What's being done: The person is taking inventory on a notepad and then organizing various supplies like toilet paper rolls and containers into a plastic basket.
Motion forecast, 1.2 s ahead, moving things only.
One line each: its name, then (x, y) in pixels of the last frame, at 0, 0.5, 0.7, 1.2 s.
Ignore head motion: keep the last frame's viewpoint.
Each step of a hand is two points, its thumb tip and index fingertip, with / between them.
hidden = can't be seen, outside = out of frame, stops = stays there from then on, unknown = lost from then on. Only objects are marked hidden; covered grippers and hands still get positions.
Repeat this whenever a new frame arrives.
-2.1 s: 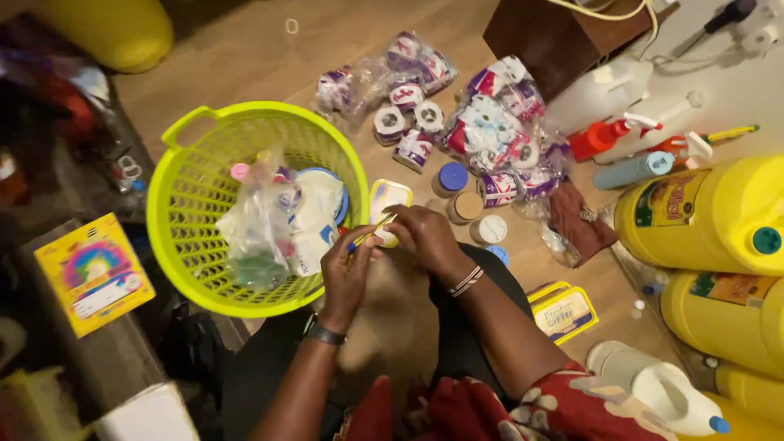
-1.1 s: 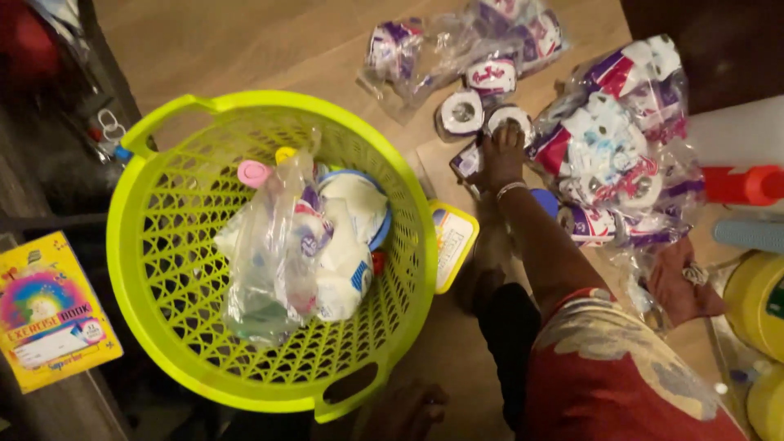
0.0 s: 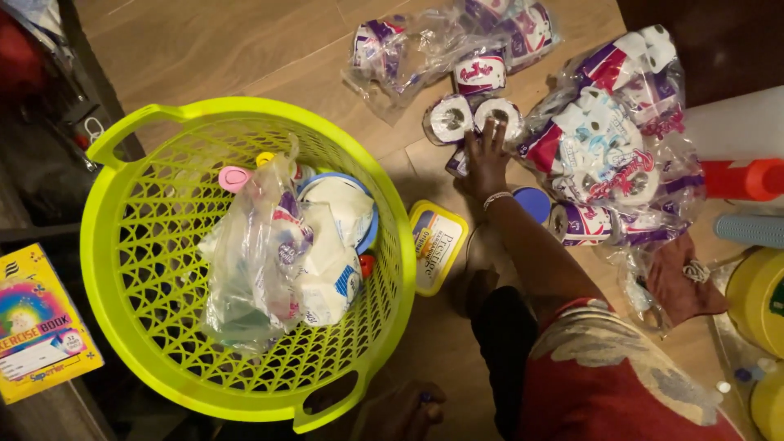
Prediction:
purple-wrapped toilet paper roll: (496, 120) (481, 105) stops
right hand: (454, 183)/(469, 130) (470, 151)/(469, 123) (467, 154)/(504, 99) (483, 146)/(490, 122)

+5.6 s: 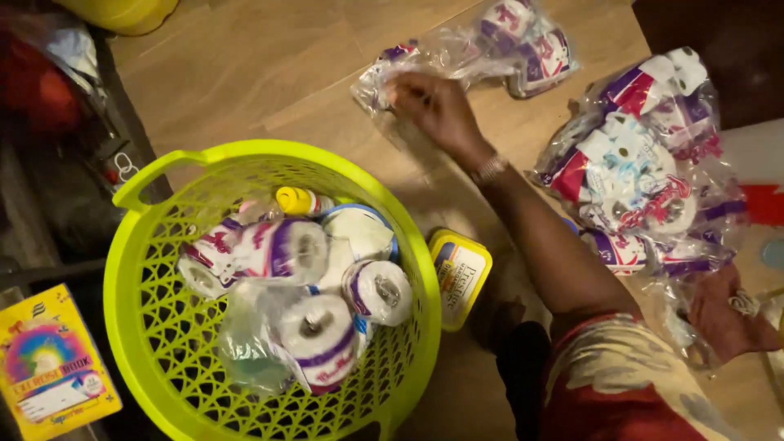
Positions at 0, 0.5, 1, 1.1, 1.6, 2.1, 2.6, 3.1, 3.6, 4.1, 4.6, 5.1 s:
yellow and blue pen: hidden hidden hidden hidden hidden hidden hidden hidden (411, 400) (409, 395) (403, 385) (398, 386)
clear plastic bag with three toilet rolls: (472, 59) (470, 80) (489, 134) (488, 143) outside (290, 275) (283, 261) (258, 266) stops
right hand: (393, 92)/(385, 84) (389, 122)/(401, 64) (441, 203)/(443, 185) (475, 182)/(510, 152) outside (355, 279)/(350, 195) (364, 263)/(386, 236) (650, 287)/(656, 299) (611, 254)/(670, 241) (635, 274)/(697, 258) (683, 264)/(692, 263) (689, 254)/(681, 263)

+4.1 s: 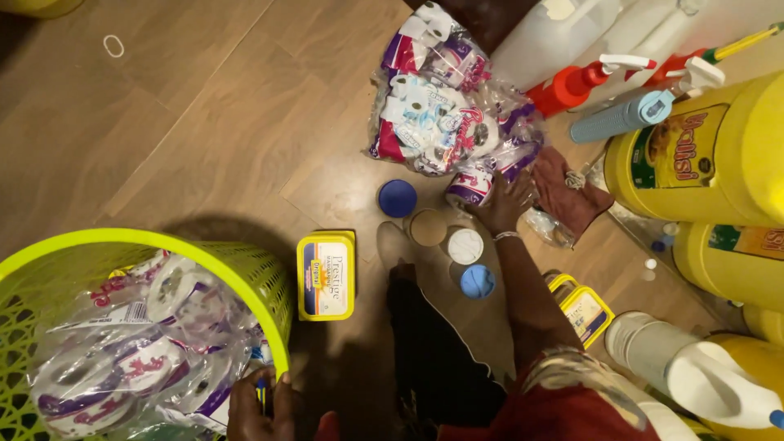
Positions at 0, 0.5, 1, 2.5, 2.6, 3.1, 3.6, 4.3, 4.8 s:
yellow and blue pen: (261, 394) (263, 388) (262, 391) hidden hidden hidden hidden (268, 375) (296, 360)
large printed toilet paper pack: (441, 126) (445, 127) (444, 128) outside outside (88, 377) (80, 350) (88, 352) (88, 352)
purple-wrapped toilet paper roll: (470, 184) (470, 184) (470, 184) (470, 184) (470, 184) (470, 184) (470, 184) (470, 184) (444, 189)
left hand: (285, 377)/(273, 372) (288, 372)/(276, 369) (288, 375)/(277, 370) outside outside outside outside (303, 386)/(267, 359) (308, 350)/(279, 329)
right hand: (460, 203)/(500, 170) (492, 179)/(499, 175) (507, 167)/(505, 176) unknown

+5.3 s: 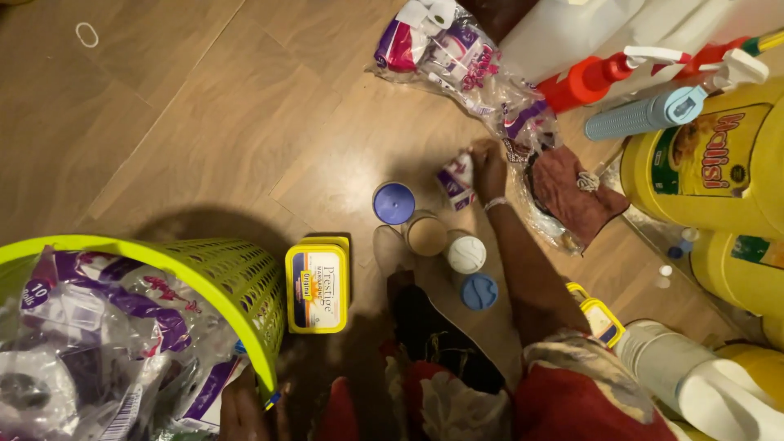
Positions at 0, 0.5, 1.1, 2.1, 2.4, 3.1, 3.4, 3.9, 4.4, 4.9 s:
yellow and blue pen: (272, 401) (268, 399) outside outside outside outside outside outside outside outside
mostly empty toilet paper pack: (456, 59) (448, 67) (458, 184) (230, 427) outside outside outside stops
purple-wrapped toilet paper roll: (459, 179) (448, 166) (511, 165) (230, 388) (163, 351) stops
clear jar with light blue lid: (478, 292) (478, 292) (478, 292) (478, 292) (478, 292) (478, 292) (478, 292) (478, 292) (479, 291) (515, 293)
left hand: (285, 386)/(256, 366) (282, 380)/(256, 364) outside/(196, 416) outside outside outside outside outside outside outside
right hand: (473, 145)/(478, 143) (451, 136)/(460, 140) (497, 116)/(491, 111) (102, 357)/(108, 346) outside/(37, 417) outside outside outside/(512, 437) (482, 319)/(504, 290) (500, 310)/(526, 290)

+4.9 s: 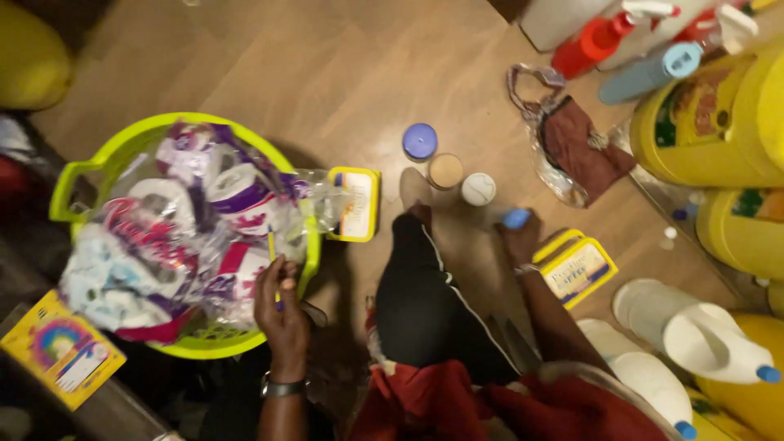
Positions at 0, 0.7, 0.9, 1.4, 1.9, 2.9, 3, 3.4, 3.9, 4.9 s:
yellow and blue pen: (274, 265) (110, 367) (120, 361) (47, 398) (76, 366) (141, 325) (165, 309) (202, 276) (190, 317) (142, 338)
mostly empty toilet paper pack: (247, 269) (247, 269) (247, 269) (247, 269) (208, 298) (195, 325) (197, 322) (188, 325) outside outside
clear jar with light blue lid: (511, 219) (241, 308) (212, 296) (205, 326) (158, 346) (206, 333) (220, 325) (196, 340) stops
frosted white plastic jar: (477, 190) (477, 190) (477, 190) (477, 190) (477, 190) (477, 190) (477, 190) (477, 190) (477, 190) (413, 182)
white jar lid: (479, 189) (479, 189) (479, 189) (479, 189) (479, 189) (479, 189) (479, 189) (479, 189) (479, 189) (464, 162)
left hand: (286, 277)/(284, 258) (106, 421)/(125, 333) (159, 382)/(130, 337) outside/(66, 354) (158, 371)/(84, 365) (186, 340)/(151, 332) (207, 331)/(174, 314) (241, 295)/(215, 280) (200, 294)/(173, 281) (173, 327)/(120, 322)
right hand: (495, 223)/(519, 211) (212, 365)/(195, 247) (159, 329)/(173, 255) (204, 319)/(189, 321) (209, 362)/(176, 348) (253, 277)/(229, 275) (250, 284)/(226, 276) (256, 267)/(237, 252) (451, 161)/(462, 136) (451, 221)/(439, 129)

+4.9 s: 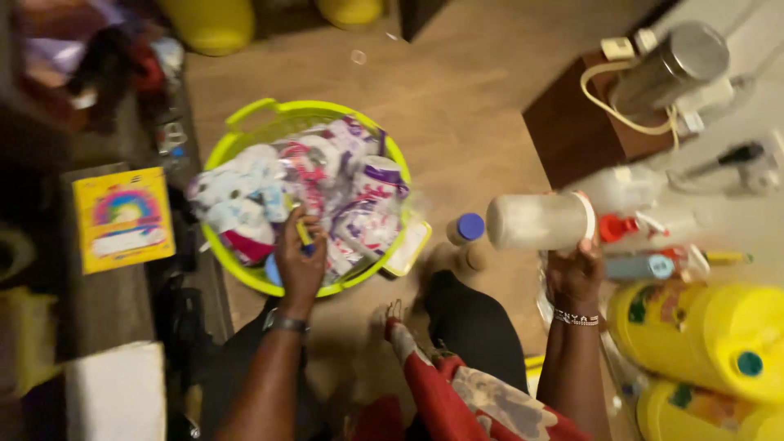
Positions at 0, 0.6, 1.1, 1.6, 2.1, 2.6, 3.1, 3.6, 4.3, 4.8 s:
yellow and blue pen: (300, 227) (240, 232) (306, 202) (259, 187) (273, 191) (267, 192) (269, 190) (311, 208) (295, 206) (253, 211)
frosted white plastic jar: (540, 222) (388, 201) (337, 217) (313, 181) (316, 179) (315, 181) (317, 187) (322, 209) (327, 197) (329, 174)
white jar lid: (587, 220) (403, 169) (339, 193) (283, 168) (287, 179) (285, 185) (290, 183) (316, 206) (310, 203) (280, 194)
left hand: (320, 233)/(301, 207) (231, 223)/(256, 227) (343, 218)/(320, 171) (286, 178)/(273, 166) (308, 209)/(278, 153) (305, 211)/(276, 158) (312, 213)/(278, 158) (342, 221)/(314, 178) (322, 229)/(302, 169) (267, 183)/(277, 183)
right hand: (580, 242)/(583, 196) (433, 174)/(394, 153) (363, 205)/(345, 163) (348, 207)/(348, 171) (341, 209)/(348, 163) (340, 209)/(346, 158) (337, 219)/(350, 168) (327, 231)/(321, 189) (318, 219)/(322, 178) (323, 188)/(342, 152)

